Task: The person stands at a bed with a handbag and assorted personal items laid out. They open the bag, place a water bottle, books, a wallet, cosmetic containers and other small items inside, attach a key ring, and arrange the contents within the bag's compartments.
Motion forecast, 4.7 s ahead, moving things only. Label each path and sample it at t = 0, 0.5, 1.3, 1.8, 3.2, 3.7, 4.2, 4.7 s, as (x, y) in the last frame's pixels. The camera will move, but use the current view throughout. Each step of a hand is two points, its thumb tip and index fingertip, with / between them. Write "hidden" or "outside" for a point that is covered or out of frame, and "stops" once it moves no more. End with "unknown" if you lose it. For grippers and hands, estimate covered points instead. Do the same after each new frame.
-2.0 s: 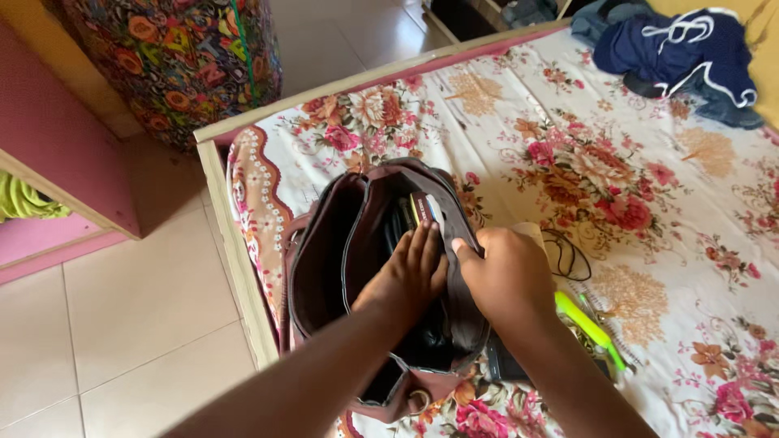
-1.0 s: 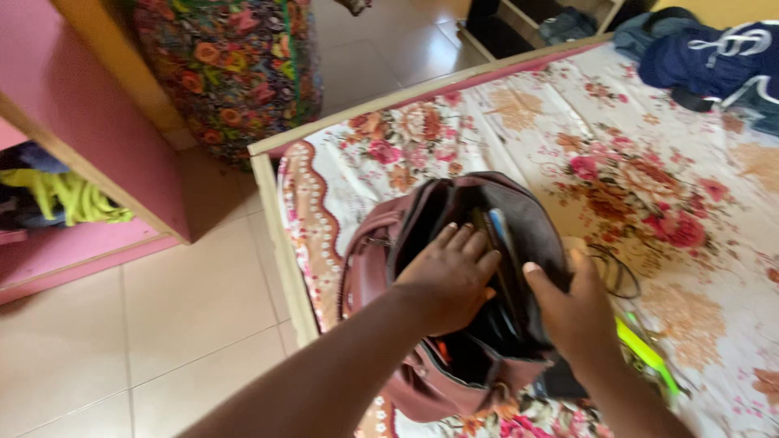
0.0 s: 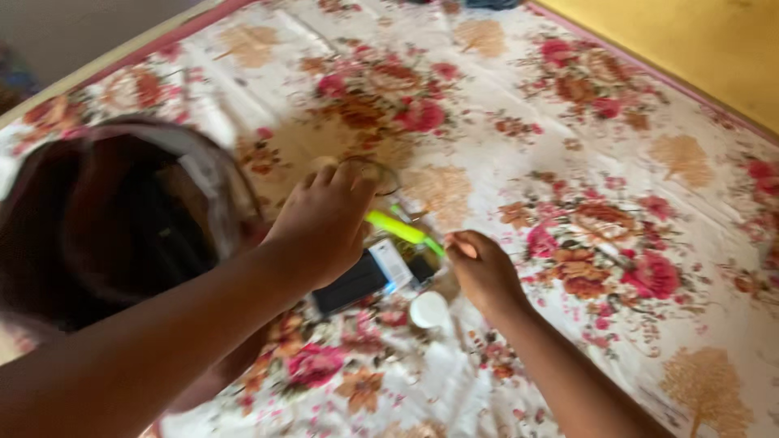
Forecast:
bunch of metal keys: hidden (415, 247) (407, 241) (418, 208) (407, 202) (416, 193) stops
left hand: (360, 226)/(365, 192) (395, 239)/(397, 218) (400, 281)/(403, 263) (416, 210)/(415, 203) (424, 187)/(416, 190) (445, 173)/(444, 178) (429, 188)/(425, 186) (433, 188)/(432, 184)
right hand: (444, 250)/(443, 243) (428, 236)/(423, 225) (414, 259)/(416, 241) (422, 212)/(420, 207) (426, 205)/(425, 196) (449, 174)/(447, 152) (436, 183)/(433, 168) (444, 181)/(443, 162)

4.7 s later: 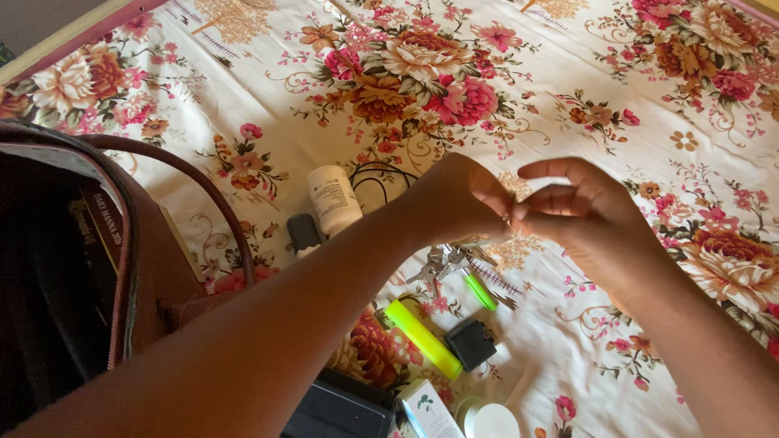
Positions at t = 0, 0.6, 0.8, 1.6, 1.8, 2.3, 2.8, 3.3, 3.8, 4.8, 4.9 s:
bunch of metal keys: (475, 247) (482, 231) (509, 215) (496, 182) (508, 197) (469, 233) (488, 252) (501, 222) (509, 200) (470, 219) (462, 234)
left hand: (509, 232)/(505, 221) (486, 187)/(466, 201) (510, 190)/(495, 198) (524, 159)/(510, 163) (517, 187)/(499, 183) (477, 221)/(460, 217) (471, 228)/(456, 229) (498, 205)/(488, 217) (496, 195)/(490, 207) (470, 186)/(441, 191) (462, 182)/(432, 189)
right hand: (528, 220)/(526, 184) (499, 244)/(504, 237) (536, 207)/(529, 200) (518, 206)/(517, 209) (468, 266)/(483, 269) (472, 281)/(475, 274) (514, 249)/(508, 250) (520, 200)/(517, 205) (532, 187)/(536, 185) (467, 260)/(465, 252) (479, 242)/(479, 230)

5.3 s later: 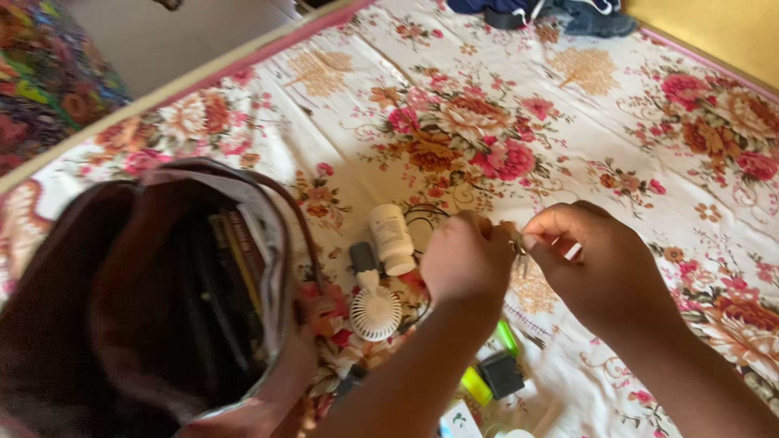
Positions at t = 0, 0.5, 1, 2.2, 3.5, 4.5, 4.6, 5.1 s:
maroon leather handbag: (158, 310) (158, 310) (158, 310) (218, 298) (143, 310) (74, 329) (81, 325) (131, 297)
bunch of metal keys: (519, 252) (557, 212) (170, 311) (357, 246) (147, 294) outside outside (99, 280)
left hand: (507, 224)/(488, 239) (552, 212)/(527, 209) (137, 224)/(119, 283) (321, 269)/(306, 213) (5, 318)/outside (20, 300)/outside (178, 310)/(170, 243) (7, 302)/outside
right hand: (536, 244)/(534, 234) (565, 146)/(541, 157) (228, 161)/(165, 195) (352, 205)/(343, 212) (107, 258)/(124, 281) outside outside (71, 301)/(114, 280)

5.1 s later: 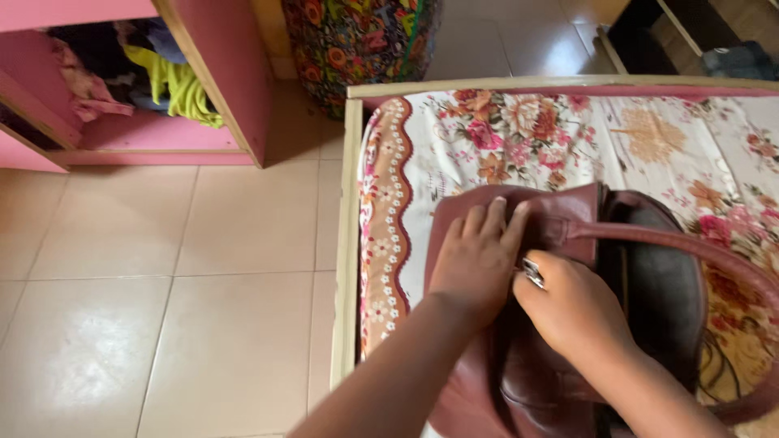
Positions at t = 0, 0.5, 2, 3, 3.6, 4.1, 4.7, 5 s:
maroon leather handbag: (566, 310) (569, 309) (566, 321) (553, 313) (557, 324) (559, 309) stops
bunch of metal keys: (533, 274) (547, 283) (551, 299) (485, 299) hidden hidden hidden hidden
left hand: (505, 263)/(510, 218) (497, 265)/(493, 259) (504, 332)/(468, 335) (450, 278)/(433, 288) (467, 286)/(454, 287) (470, 348)/(485, 308) (515, 406)/(465, 294) (514, 406)/(452, 294)
right hand: (517, 279)/(529, 274) (528, 266)/(521, 244) (533, 283)/(520, 273) (557, 282)/(517, 277) (492, 324)/(475, 294) (469, 412)/(471, 379) (488, 365)/(492, 354) (492, 353)/(485, 333)

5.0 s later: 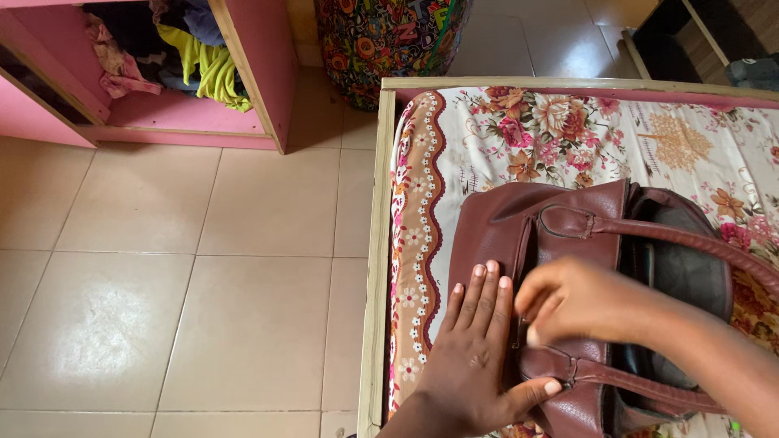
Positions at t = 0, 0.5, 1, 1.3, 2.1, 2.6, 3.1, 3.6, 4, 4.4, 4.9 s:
maroon leather handbag: (584, 304) (585, 311) (585, 318) (558, 315) (553, 313) (550, 322) (521, 291) stops
left hand: (555, 389)/(497, 283) (535, 362)/(500, 290) (561, 329)/(518, 270) (632, 321)/(625, 256) outside/(765, 276) (614, 327)/(672, 275) outside outside outside outside outside
right hand: (532, 340)/(524, 322) (531, 253)/(541, 251) (552, 254)/(560, 234) (651, 306)/(662, 265) outside (722, 374)/outside outside outside outside outside outside

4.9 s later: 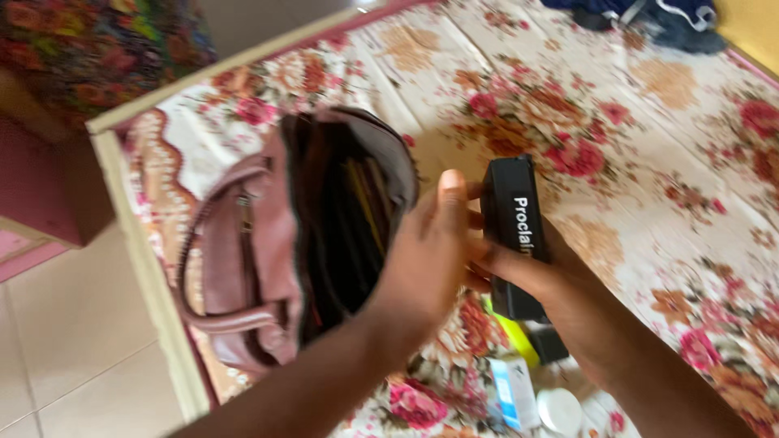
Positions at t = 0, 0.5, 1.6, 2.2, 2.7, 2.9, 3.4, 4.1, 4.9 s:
maroon leather handbag: (304, 237) (327, 247) (344, 257) (334, 254) (345, 250) (350, 249) (349, 253) (343, 237) (352, 239)
black Proclaimer audio player: (516, 237) (399, 190) (343, 194) (316, 195) (333, 212) (311, 225) hidden hidden hidden
left hand: (455, 177)/(478, 196) (266, 268)/(278, 239) (302, 206)/(296, 205) (290, 152)/(311, 174) (284, 265)/(276, 267) (276, 271)/(271, 265) (269, 274)/(272, 247) (306, 306)/(296, 208) (307, 258)/(315, 194)
right hand: (493, 240)/(466, 206) (368, 170)/(363, 175) (293, 177)/(302, 169) (246, 189)/(252, 167) (290, 232)/(325, 203) (266, 226)/(287, 212) (304, 248)/(324, 241) (337, 308)/(350, 298) (277, 295)/(271, 279)

